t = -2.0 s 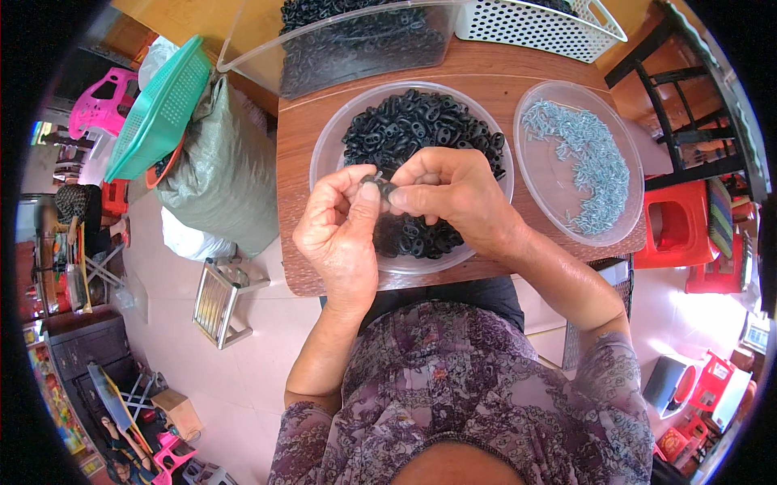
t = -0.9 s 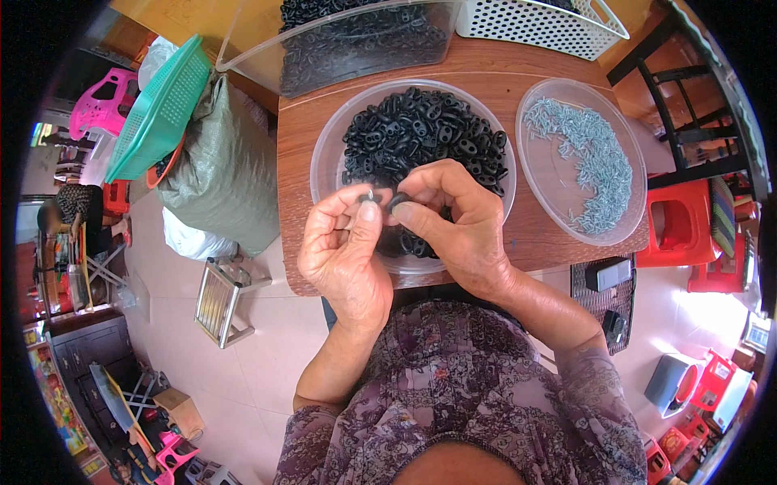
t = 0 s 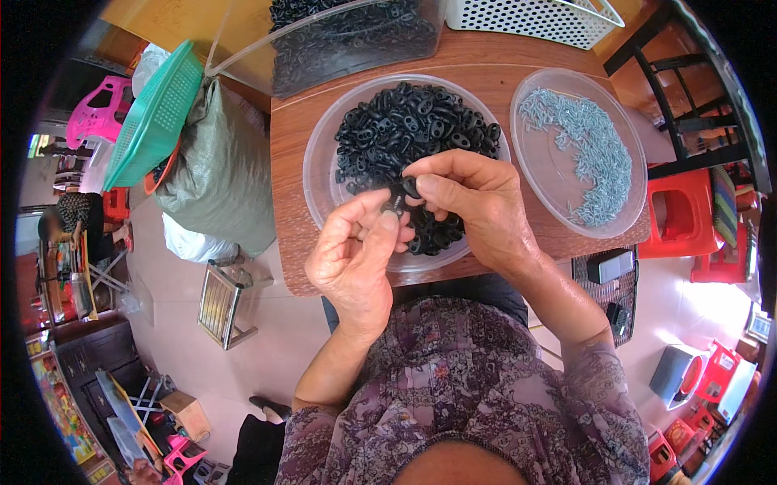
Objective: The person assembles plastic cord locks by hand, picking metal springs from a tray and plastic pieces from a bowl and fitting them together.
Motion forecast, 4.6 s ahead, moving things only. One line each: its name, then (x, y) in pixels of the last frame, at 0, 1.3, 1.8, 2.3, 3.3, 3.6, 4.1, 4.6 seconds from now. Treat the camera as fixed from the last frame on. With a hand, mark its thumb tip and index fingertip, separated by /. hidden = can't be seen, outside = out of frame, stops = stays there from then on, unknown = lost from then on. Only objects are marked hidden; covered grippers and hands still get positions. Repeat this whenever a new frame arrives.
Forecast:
black plastic cord lock piece: (412, 187) (391, 199) (392, 199) (399, 195) (401, 210) (400, 212) (397, 222) (393, 210)
right hand: (424, 183)/(413, 174) (410, 201)/(401, 189) (412, 200)/(404, 196) (407, 222)/(409, 189) (408, 232)/(411, 202) (411, 228)/(413, 203) (413, 219)/(409, 210) (405, 232)/(402, 208)

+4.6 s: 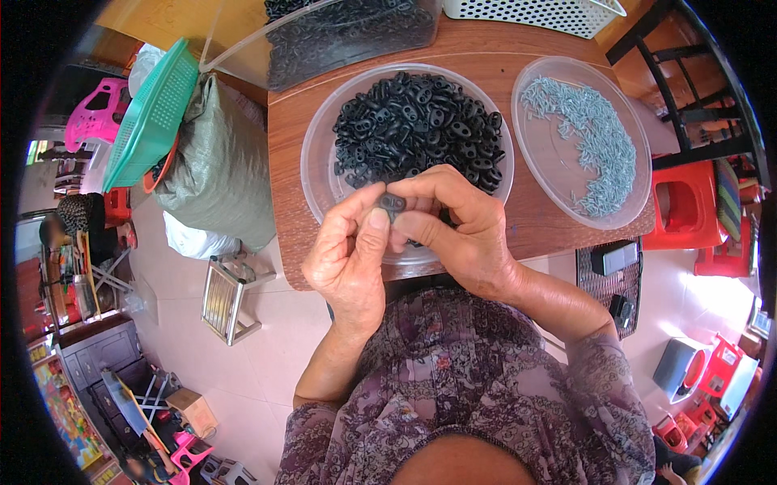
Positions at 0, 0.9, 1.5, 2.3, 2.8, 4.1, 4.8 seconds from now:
black plastic cord lock piece: (390, 204) (392, 204) (392, 211) (420, 194) hidden hidden hidden
black plastic cord lock piece: (393, 201) (395, 201) (394, 210) (422, 193) hidden hidden hidden
left hand: (382, 214)/(377, 187) (385, 214)/(377, 189) (384, 226)/(374, 197) (392, 209)/(384, 183) (349, 183)/(353, 167) (355, 190)/(364, 178) (360, 200)/(362, 194)
right hand: (406, 223)/(403, 199) (407, 224)/(408, 192) (398, 231)/(405, 200) (437, 196)/(436, 183) outside (577, 126)/(578, 118) (545, 134)/(542, 123)

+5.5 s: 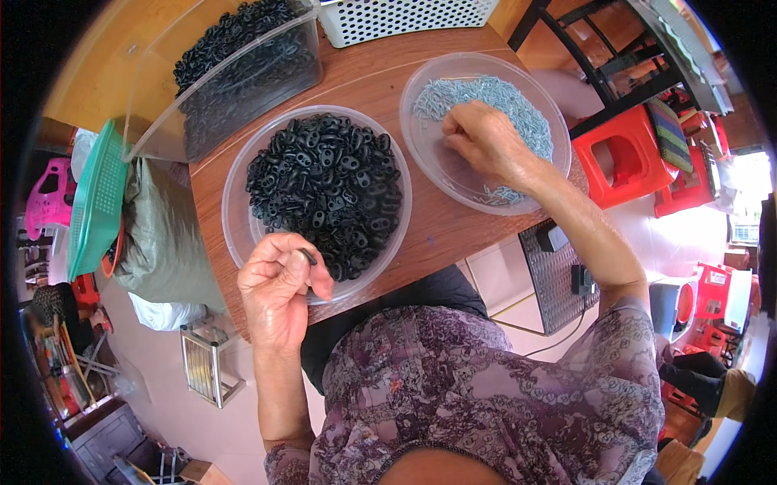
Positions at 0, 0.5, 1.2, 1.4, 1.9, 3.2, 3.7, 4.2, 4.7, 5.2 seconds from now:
black plastic cord lock piece: (307, 257) (334, 237) (322, 234) (328, 233) (317, 243) (314, 244) (316, 247) (311, 247) stops
small metal spring: hidden hidden (328, 231) (335, 232) (325, 240) (320, 242) stops
left hand: (299, 254)/(306, 248) (324, 236)/(329, 229) (316, 234)/(319, 218) (324, 237)/(322, 218) (314, 242)/(317, 237) (314, 246)/(314, 241) (315, 248)/(315, 242) unknown
right hand: (455, 138)/(458, 135) (381, 215)/(374, 208) (353, 236)/(344, 227) (352, 230)/(341, 215) (337, 239)/(325, 216) (330, 243)/(319, 225) stops

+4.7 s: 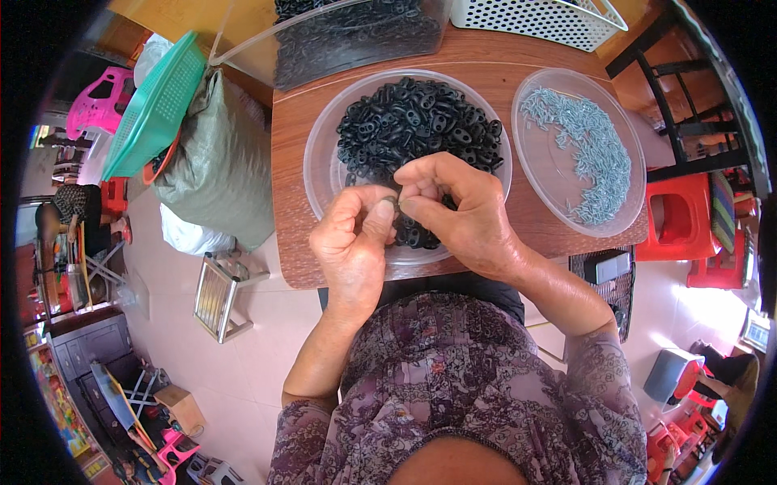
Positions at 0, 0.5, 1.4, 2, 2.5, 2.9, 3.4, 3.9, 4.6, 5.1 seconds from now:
black plastic cord lock piece: (390, 202) (392, 202) (382, 202) (366, 191) (360, 196) (365, 187) (377, 185) (359, 185) (364, 189) (375, 189)
small metal spring: (397, 200) (398, 202) (384, 195) (374, 191) (369, 195) (372, 186) (384, 182) (368, 182) (373, 188) (382, 187)
black plastic cord lock piece: hidden hidden hidden hidden hidden hidden hidden (405, 172) (405, 185) (413, 188)
left hand: (390, 202)/(392, 202) (392, 204)/(393, 202) (382, 203)/(384, 200) (361, 191)/(363, 186) (358, 196)/(358, 188) (360, 185)/(364, 181) (369, 182)/(378, 180) (354, 183)/(363, 181) (362, 187)/(367, 184) (367, 189)/(372, 184)
right hand: (410, 200)/(406, 178) (409, 202)/(406, 181) (401, 201)/(402, 199) (400, 147)/(402, 139) (373, 139)/(371, 129) (376, 148)/(376, 136) (397, 171)/(391, 161) (411, 183)/(404, 161) (419, 189)/(413, 172) (418, 194)/(415, 180)

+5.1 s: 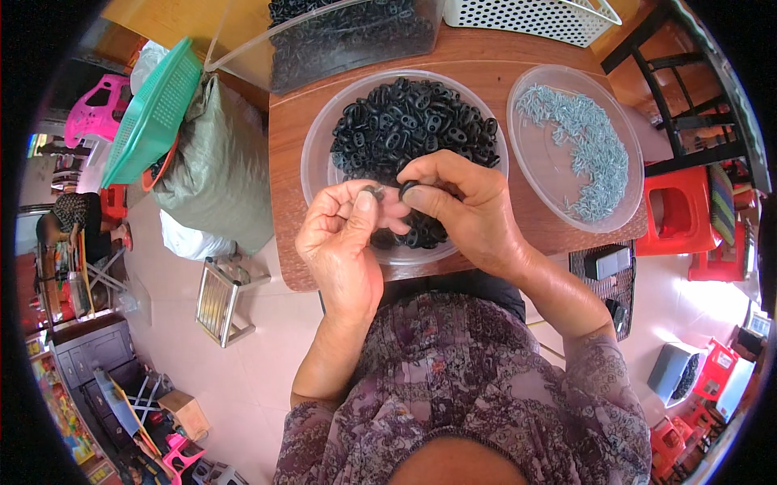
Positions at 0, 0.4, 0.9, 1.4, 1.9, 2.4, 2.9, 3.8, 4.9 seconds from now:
black plastic cord lock piece: (371, 192) (367, 191) (377, 194) (385, 200) (386, 202) (391, 195) (392, 194) (395, 198) (386, 203)
black plastic cord lock piece: (409, 189) (406, 188) (402, 190) (403, 184) (398, 189) (395, 192) (395, 191) (398, 197) (389, 201)
left hand: (364, 192)/(369, 186) (359, 189)/(366, 186) (371, 195)/(372, 186) (382, 201)/(381, 187) (385, 203)/(383, 189) (390, 200)/(379, 178) (383, 191)/(381, 170) (386, 196)/(385, 177) (372, 212)/(369, 184)
right hand: (415, 195)/(411, 181) (415, 192)/(402, 176) (416, 190)/(407, 177) (419, 183)/(411, 173) (412, 188)/(401, 178) (409, 194)/(405, 189) (405, 213)/(404, 186) (407, 217)/(406, 185) (398, 220)/(404, 191)

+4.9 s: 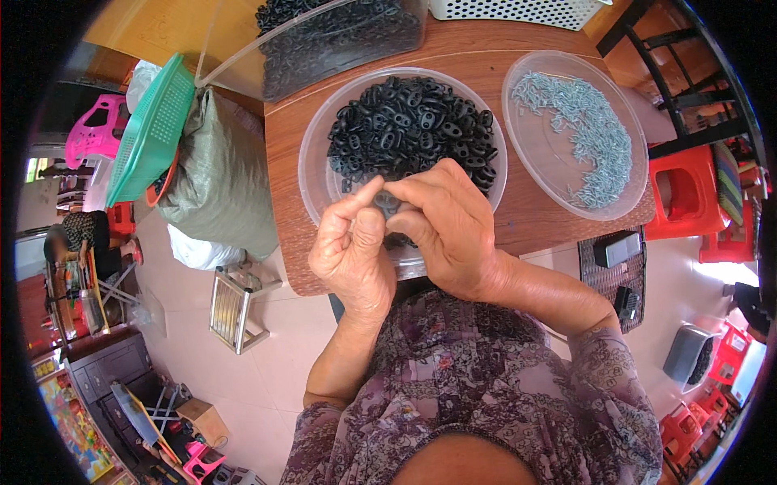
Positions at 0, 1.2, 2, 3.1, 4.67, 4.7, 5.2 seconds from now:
black plastic cord lock piece: (385, 204) (399, 218) hidden hidden hidden hidden hidden
black plastic cord lock piece: (387, 201) (403, 217) hidden hidden hidden hidden hidden
black plastic cord lock piece: hidden hidden hidden (370, 206) (400, 230) (401, 229) (402, 235)
left hand: (371, 214)/(367, 185) (374, 229)/(376, 212) (349, 184)/(353, 177) (367, 201)/(366, 198) (397, 223)/(395, 215) stops
right hand: (399, 220)/(401, 190) (404, 231)/(409, 207) outside (540, 117)/(534, 107) (520, 132)/(515, 126) (520, 133)/(515, 127) (520, 136)/(522, 136)

